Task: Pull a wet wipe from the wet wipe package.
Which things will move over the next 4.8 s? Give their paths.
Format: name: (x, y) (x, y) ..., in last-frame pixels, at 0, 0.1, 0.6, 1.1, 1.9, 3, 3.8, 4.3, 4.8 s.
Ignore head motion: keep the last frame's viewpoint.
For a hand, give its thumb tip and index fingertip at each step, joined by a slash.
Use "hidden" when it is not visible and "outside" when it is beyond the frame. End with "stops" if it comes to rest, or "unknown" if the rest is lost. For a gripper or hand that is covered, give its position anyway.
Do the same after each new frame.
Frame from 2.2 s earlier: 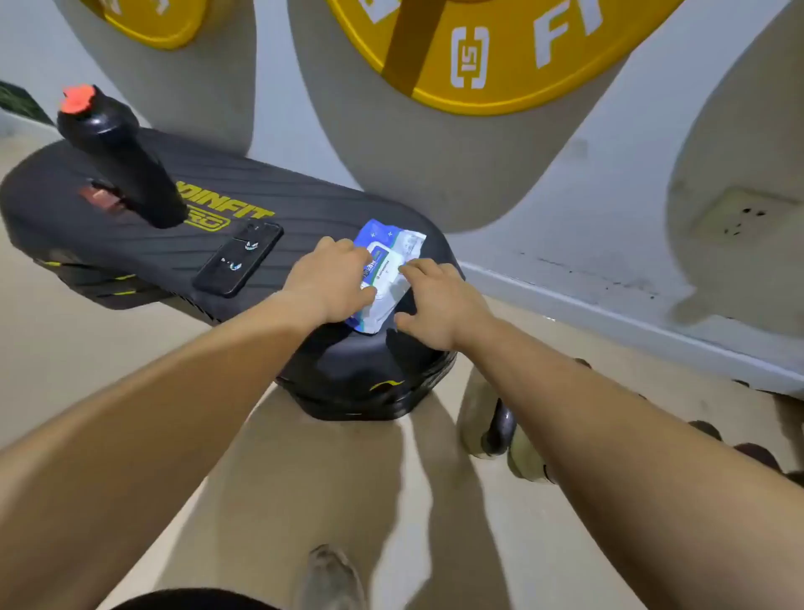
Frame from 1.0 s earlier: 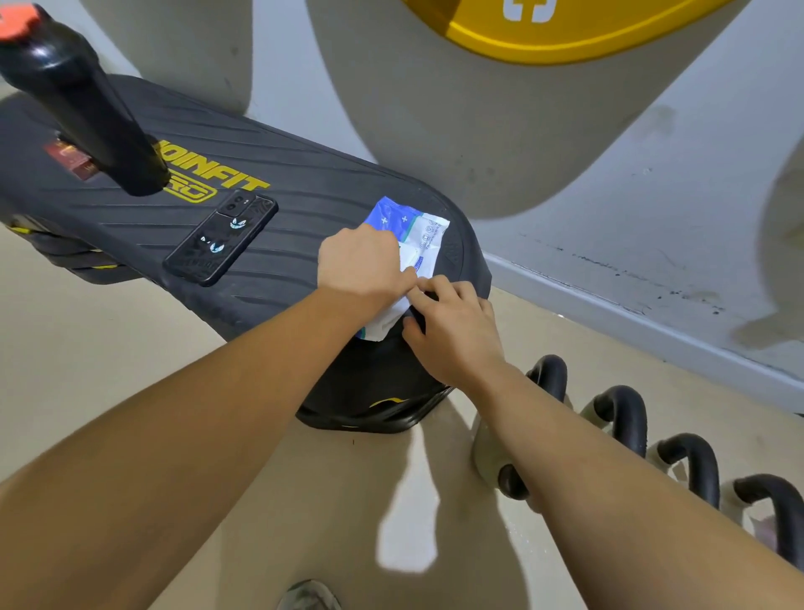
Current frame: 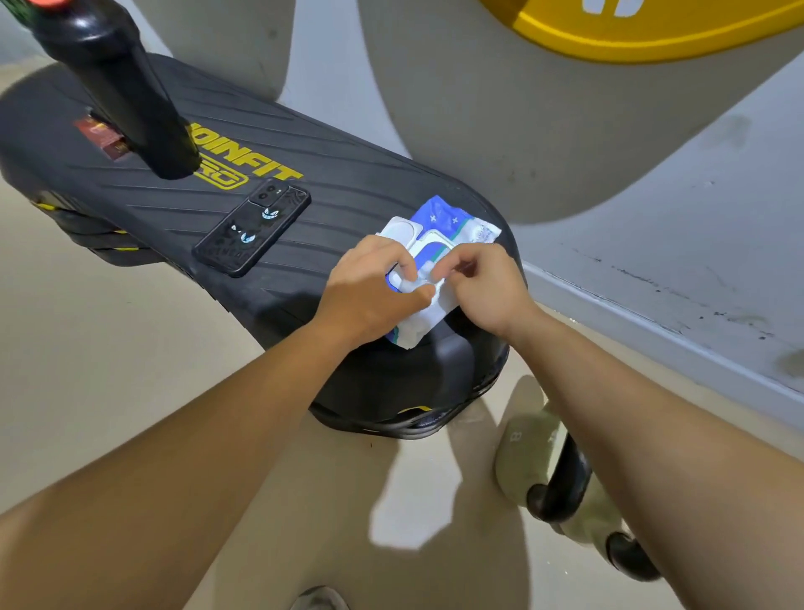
white wet wipe: hidden hidden hidden hidden (432, 266) (428, 256) (431, 252) (445, 250) (486, 226)
left hand: (430, 290)/(409, 281) (427, 282)/(406, 288) (418, 286)/(404, 279) (420, 284)/(405, 277) (420, 269)/(418, 274) (415, 258)/(415, 252) (413, 237)/(405, 243) (414, 246)/(405, 248) (440, 280)/(416, 254)
right hand: (464, 278)/(432, 279) (454, 267)/(438, 268) (439, 257)/(436, 270) (439, 259)/(442, 272) (440, 282)/(426, 267) (441, 261)/(430, 265) (430, 244)/(432, 258) (465, 239)/(453, 258) (534, 183)/(518, 199)

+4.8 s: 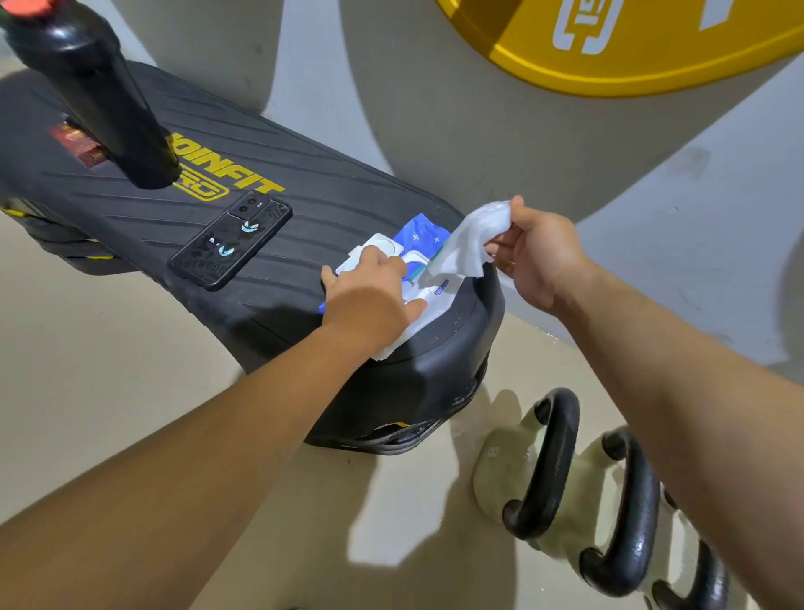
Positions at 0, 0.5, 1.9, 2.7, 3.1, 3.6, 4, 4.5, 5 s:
blue and white wet wipe package: (408, 279) (430, 307) (430, 307) (430, 307) (430, 307) (430, 307) (430, 307) (381, 290) (389, 284)
white wet wipe: (462, 245) (457, 245) (483, 273) (465, 250) (457, 239) (373, 241) (342, 267) (326, 325) (339, 319)
white wet wipe: hidden hidden hidden hidden (485, 245) (541, 242) (546, 238) (411, 257) (410, 253)
left hand: (417, 297)/(395, 271) (436, 242)/(443, 240) (493, 242)/(498, 239) (439, 193)/(454, 201) (415, 187)/(428, 192) (335, 199)/(347, 204) (359, 160)/(346, 185) (389, 270)/(355, 283) (392, 278)/(369, 242)
right hand: (508, 206)/(492, 221) (509, 190)/(502, 219) (498, 222)/(505, 209) (507, 192)/(490, 189) (505, 214)/(504, 186) (590, 242)/(574, 201) (572, 212)/(557, 174) (432, 238)/(418, 227) (426, 246)/(409, 244)

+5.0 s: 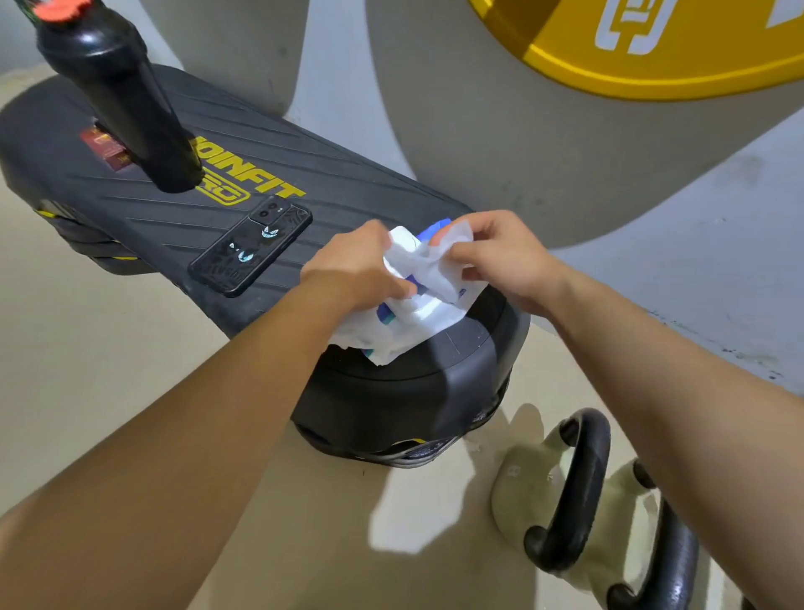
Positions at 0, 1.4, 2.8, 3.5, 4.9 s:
white wet wipe: (358, 330) (368, 312) (370, 337) (370, 333) (369, 324)
white wet wipe: (433, 264) (452, 262) (420, 298) (413, 286) hidden
left hand: (414, 289)/(391, 250) (423, 238)/(417, 243) (404, 290)/(409, 293) (405, 285)/(410, 282) (389, 227)/(395, 231)
right hand: (451, 257)/(434, 254) (479, 249)/(479, 259) (432, 304)/(412, 303) (429, 277)/(408, 284) (464, 291)/(433, 288)

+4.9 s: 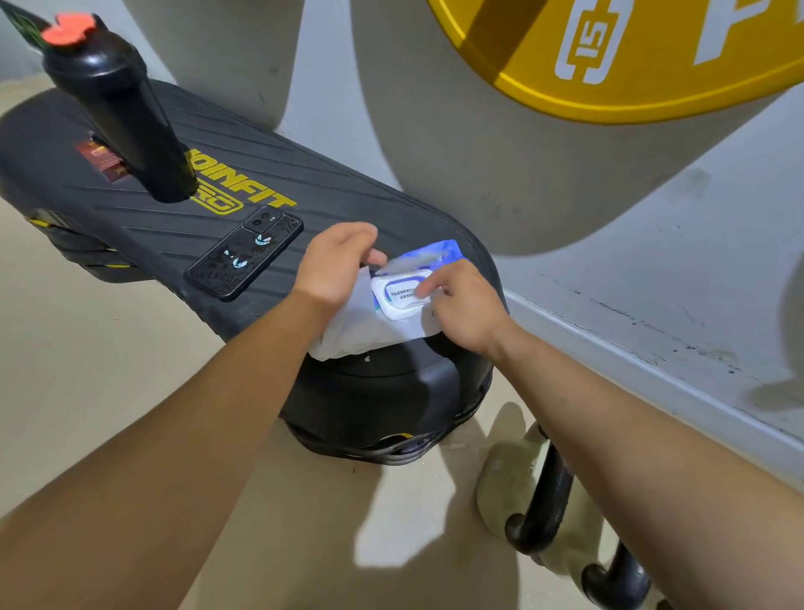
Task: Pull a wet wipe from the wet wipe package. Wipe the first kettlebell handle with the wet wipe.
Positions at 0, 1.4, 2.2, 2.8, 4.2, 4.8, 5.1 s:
blue and white wet wipe package: (404, 291) (449, 331) stops
white wet wipe: (358, 325) outside (558, 495) (562, 452) (534, 494) (539, 505) (538, 500)
left hand: (376, 234)/(382, 238) outside (554, 456)/(547, 448) (555, 452)/(564, 456) (504, 510)/(518, 517) (502, 522)/(505, 528) (501, 517)/(504, 524)
right hand: (446, 294)/(418, 291) outside (628, 507)/(601, 481) (578, 461)/(559, 478) (535, 551)/(533, 514) (549, 551)/(557, 518) (537, 554)/(532, 524)

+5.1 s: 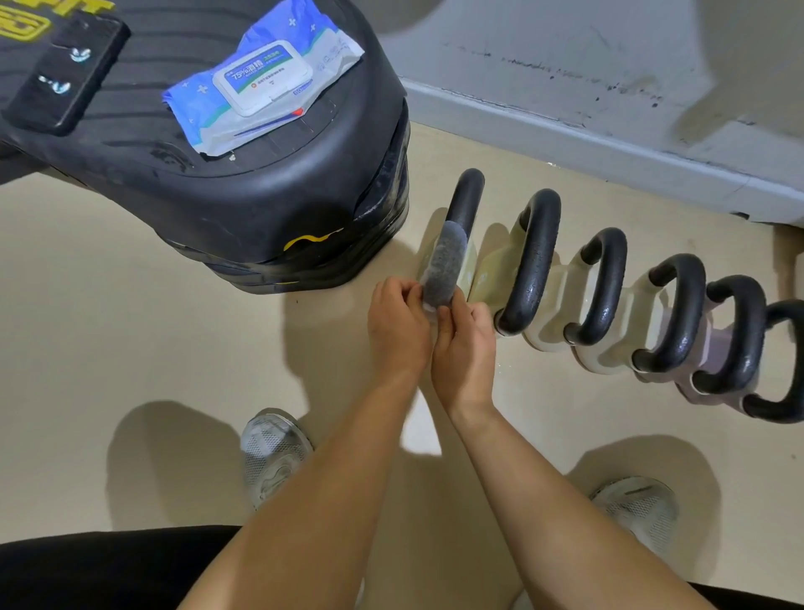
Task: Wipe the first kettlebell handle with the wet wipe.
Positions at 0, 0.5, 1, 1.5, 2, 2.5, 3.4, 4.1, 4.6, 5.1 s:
white wet wipe: (443, 264) (435, 283) (433, 286) (443, 280) (443, 267) (445, 247) (450, 245) (454, 238) (471, 184) (470, 185)
left hand: (413, 288)/(417, 294) (413, 285)/(422, 279) (420, 287)/(429, 271) (429, 287)/(436, 268) (434, 237)/(432, 239) (434, 198)/(443, 217) (447, 220)/(445, 224) (444, 240)/(455, 256) (464, 186)/(458, 217) (450, 213)/(455, 227)
right hand: (444, 306)/(441, 287) (448, 325)/(437, 305) (441, 317)/(456, 274) (442, 313)/(435, 277) (457, 288)/(455, 258) (425, 294)/(458, 258) (450, 298)/(447, 291) (453, 273)/(434, 272) (474, 216)/(459, 227) (452, 194)/(463, 162)

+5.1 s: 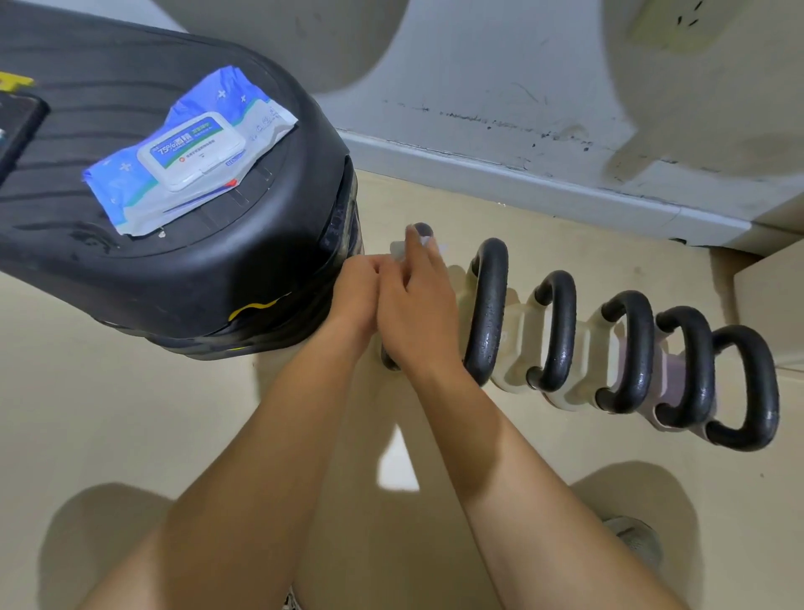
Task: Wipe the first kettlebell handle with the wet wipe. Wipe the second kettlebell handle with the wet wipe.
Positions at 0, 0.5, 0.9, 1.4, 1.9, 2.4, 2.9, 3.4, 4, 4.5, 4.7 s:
white wet wipe: (415, 245) (411, 245) (407, 277) (420, 227) (415, 226) (412, 228) (418, 222) (418, 223) (403, 212) (485, 299) (513, 300)
left hand: (399, 272)/(404, 287) (410, 239)/(426, 252) (409, 265)/(417, 286) (412, 211)/(405, 241) (420, 226)/(419, 228) (410, 254)/(412, 242) (408, 242)/(412, 243) (393, 190)/(409, 230) (410, 242)/(411, 243) (451, 274)/(446, 251) (469, 280)/(465, 245)
right hand: (396, 258)/(406, 223) (414, 250)/(396, 271) (420, 279)/(394, 303) (426, 225)/(416, 247) (434, 199)/(405, 229) (455, 211)/(429, 245) (445, 202)/(429, 230) (456, 222)/(424, 247) (438, 221)/(408, 230) (562, 302)/(561, 279) (585, 308)/(568, 281)

